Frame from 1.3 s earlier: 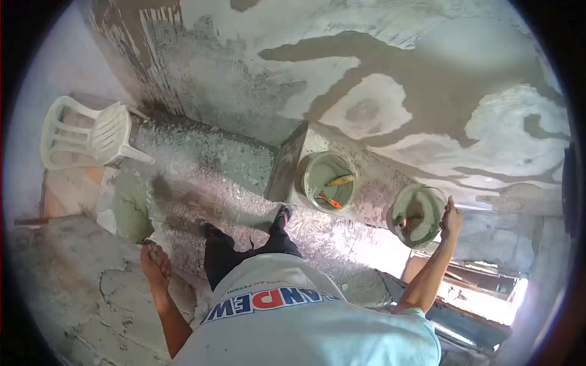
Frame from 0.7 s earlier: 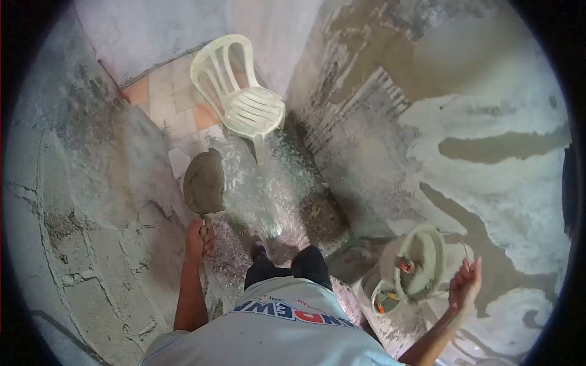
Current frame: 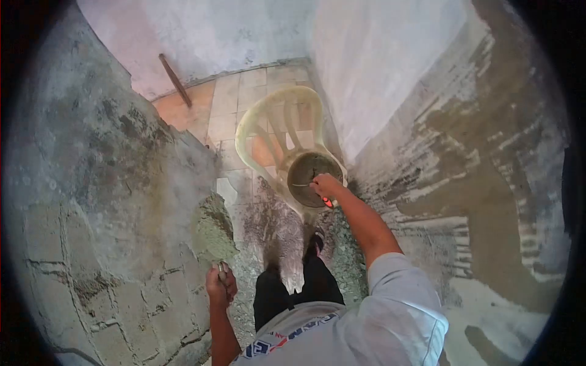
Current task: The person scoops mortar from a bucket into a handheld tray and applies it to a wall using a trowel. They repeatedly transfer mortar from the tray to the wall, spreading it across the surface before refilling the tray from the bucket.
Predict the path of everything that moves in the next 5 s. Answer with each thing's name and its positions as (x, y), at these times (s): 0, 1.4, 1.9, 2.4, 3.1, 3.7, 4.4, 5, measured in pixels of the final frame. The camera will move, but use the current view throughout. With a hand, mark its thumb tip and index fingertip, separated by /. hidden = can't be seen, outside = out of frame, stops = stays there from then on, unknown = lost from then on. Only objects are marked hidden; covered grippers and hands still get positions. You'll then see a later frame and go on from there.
round metal mortar tray with handle: (214, 233) (273, 138) (278, 147) (296, 148) (290, 142) (299, 144) (295, 133) (289, 138)
mortar bucket with wire handle: (314, 178) (315, 167) stops
trowel with orange and black handle: (323, 196) (311, 171) (313, 167) (321, 147) (328, 136) (322, 149) (313, 152) (308, 161)
left hand: (214, 263)/(226, 272) (254, 152)/(255, 165) (262, 159)/(262, 170) (279, 162)/(280, 173) (269, 155)/(267, 165) (275, 157)/(273, 168) (281, 150)/(282, 162) (280, 159)/(284, 170)
right hand: (311, 185)/(317, 187) (307, 176)/(309, 182) (315, 181)/(311, 185) (308, 169)/(312, 167) (329, 157)/(332, 155) (319, 170)/(327, 163) (306, 180)/(315, 175) (303, 185)/(312, 178)

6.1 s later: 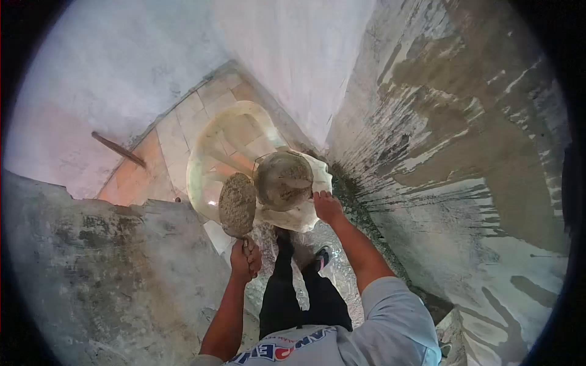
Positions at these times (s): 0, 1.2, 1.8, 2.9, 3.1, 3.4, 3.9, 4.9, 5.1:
round metal mortar tray with handle: (237, 208) (251, 216) (383, 302) (403, 345) (384, 335) (362, 319) (361, 233) (309, 118) (318, 96)
trowel with orange and black handle: (297, 189) (312, 217) outside hidden hidden hidden hidden hidden hidden
small pointed trowel with yellow handle: hidden hidden outside hidden hidden (458, 337) (447, 246) (363, 120) (371, 67)
left hand: (238, 236)/(249, 247) (246, 247)/(259, 256) (354, 320)/(351, 331) (379, 362)/outside (359, 356)/(357, 362) (329, 339)/(329, 349) (322, 276)/(326, 294) (269, 157)/(265, 184) (275, 134)/(273, 164)
right hand: (315, 202)/(318, 195) (320, 231)/(320, 235) outside outside outside (432, 350)/(434, 344) (441, 275)/(448, 252) (376, 158)/(377, 139) (387, 135)/(394, 112)

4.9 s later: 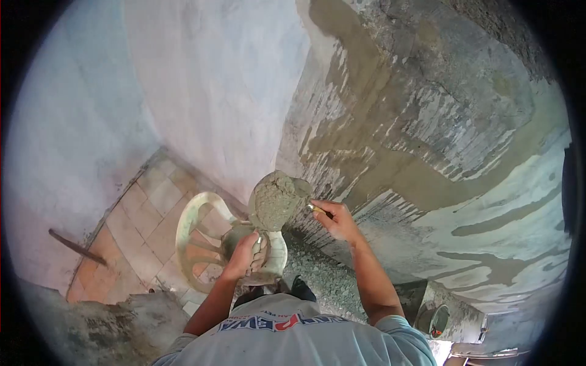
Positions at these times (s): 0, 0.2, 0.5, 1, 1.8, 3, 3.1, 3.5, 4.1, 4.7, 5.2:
round metal mortar tray with handle: (273, 203) (276, 190) (306, 148) (388, 70) (371, 84) (342, 111) (340, 110) (331, 123) (324, 134) (312, 139) (312, 142)
small pointed trowel with yellow handle: (304, 197) (303, 170) (369, 99) outside outside outside outside (475, 18) (476, 22) (449, 8) (412, 73)
left hand: (256, 232)/(260, 248) (258, 218)/(263, 235) (288, 175)/(292, 195) (368, 93)/(369, 114) (349, 113)/(351, 137) (324, 139)/(327, 163) (323, 138)/(326, 161) (308, 152)/(312, 176) (302, 166)/(304, 187) (291, 171)/(296, 192) (290, 173)/(295, 195)
right hand: (316, 213)/(313, 202) (318, 201)/(318, 187) (374, 141)/(375, 123) (472, 20)/(468, 24) (461, 13)/(466, 16) (472, 11)/(472, 19) (463, 13)/(463, 18) (491, 37)/(489, 43) (493, 44)/(489, 50) (467, 25)/(466, 31) (433, 101)/(434, 102)

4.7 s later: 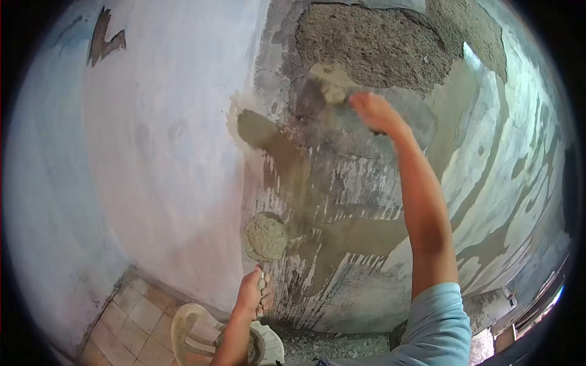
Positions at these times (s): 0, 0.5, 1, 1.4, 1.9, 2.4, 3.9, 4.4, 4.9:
round metal mortar tray with handle: (265, 238) (265, 240) (259, 254) (255, 256) (260, 261) (251, 261) (248, 265) (253, 266) (257, 266)
small pointed trowel with yellow handle: (335, 93) (323, 161) (292, 238) (283, 259) (281, 257) (328, 112) (355, 84) (375, 85) (326, 104)
left hand: (257, 266)/(266, 281) (257, 268)/(265, 283) (248, 280)/(258, 294) (252, 281)/(263, 293) (258, 285)/(269, 296) (250, 286)/(261, 297) (245, 289)/(256, 300) (251, 289)/(261, 299) (255, 290)/(265, 301)
right hand: (352, 98)/(354, 101) (345, 173)/(347, 172) (309, 253)/(308, 249) (292, 280)/(293, 274) (286, 280)/(292, 273) (344, 139)/(344, 146) (365, 100)/(362, 110) (386, 102)/(379, 112) (338, 113)/(343, 120)

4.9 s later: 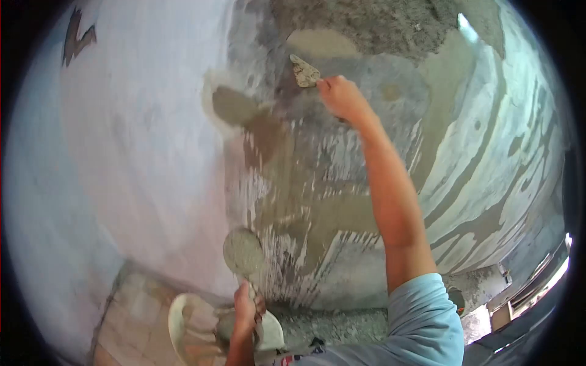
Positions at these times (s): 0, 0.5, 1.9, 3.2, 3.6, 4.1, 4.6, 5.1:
round metal mortar tray with handle: (244, 253) (234, 260) (190, 297) (203, 280) (204, 277) (195, 279) (202, 278) (193, 282)
small pointed trowel with yellow handle: (307, 73) (283, 233) (207, 291) (292, 32) (297, 35) (311, 47) (288, 34) (315, 36)
left hand: (243, 279)/(255, 290) (232, 289)/(245, 301) (206, 319)/(221, 321) (212, 306)/(226, 313) (212, 300)/(225, 306) (204, 304)/(218, 311) (211, 303)/(224, 309) (203, 308)/(217, 312)
right hand: (321, 82)/(327, 90) (294, 252)/(296, 243) (223, 317)/(221, 305) (318, 51)/(320, 31) (323, 63)/(317, 45) (335, 67)/(335, 58) (302, 54)/(305, 43) (337, 53)/(336, 45)

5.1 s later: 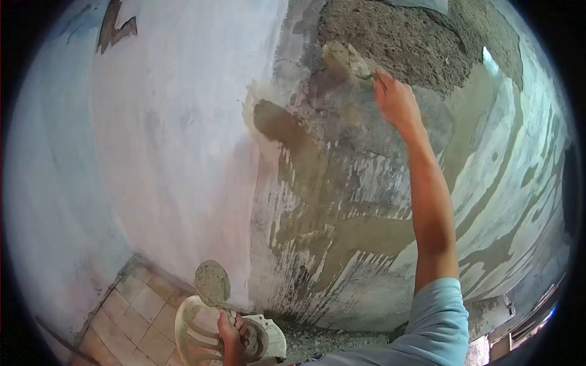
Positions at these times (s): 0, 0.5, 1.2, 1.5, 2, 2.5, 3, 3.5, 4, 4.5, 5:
round metal mortar tray with handle: (212, 284) (220, 285) (217, 292) (218, 294) (212, 296) (207, 302) (202, 310) (216, 297) (249, 295) (261, 296) (268, 306)
small pointed trowel with yellow handle: (360, 66) (358, 78) (345, 92) (344, 56) (364, 67) (321, 233) (284, 321) (290, 330) (315, 328) (331, 339) (326, 343)
white plastic chair: (218, 333) (218, 333) (218, 333) (218, 333) (218, 333) (218, 333) (218, 345) (217, 346) (239, 341) (258, 329) (260, 324)
left hand: (219, 310)/(233, 316) (225, 312)/(239, 319) (222, 318)/(235, 326) (223, 321)/(237, 331) (218, 325)/(231, 335) (211, 328)/(225, 332) (208, 339)/(222, 337) (219, 325)/(231, 323) (248, 320)/(260, 322) (261, 317)/(271, 322) (269, 326)/(275, 335)
right hand: (378, 84)/(377, 76) (375, 90)/(372, 78) (369, 101)/(364, 88) (361, 77)/(361, 62) (377, 79)/(379, 71) (312, 236)/(319, 237) (281, 329)/(283, 331) (283, 338)/(286, 342) (306, 339)/(309, 342) (322, 342)/(325, 346) (318, 347)/(321, 350)

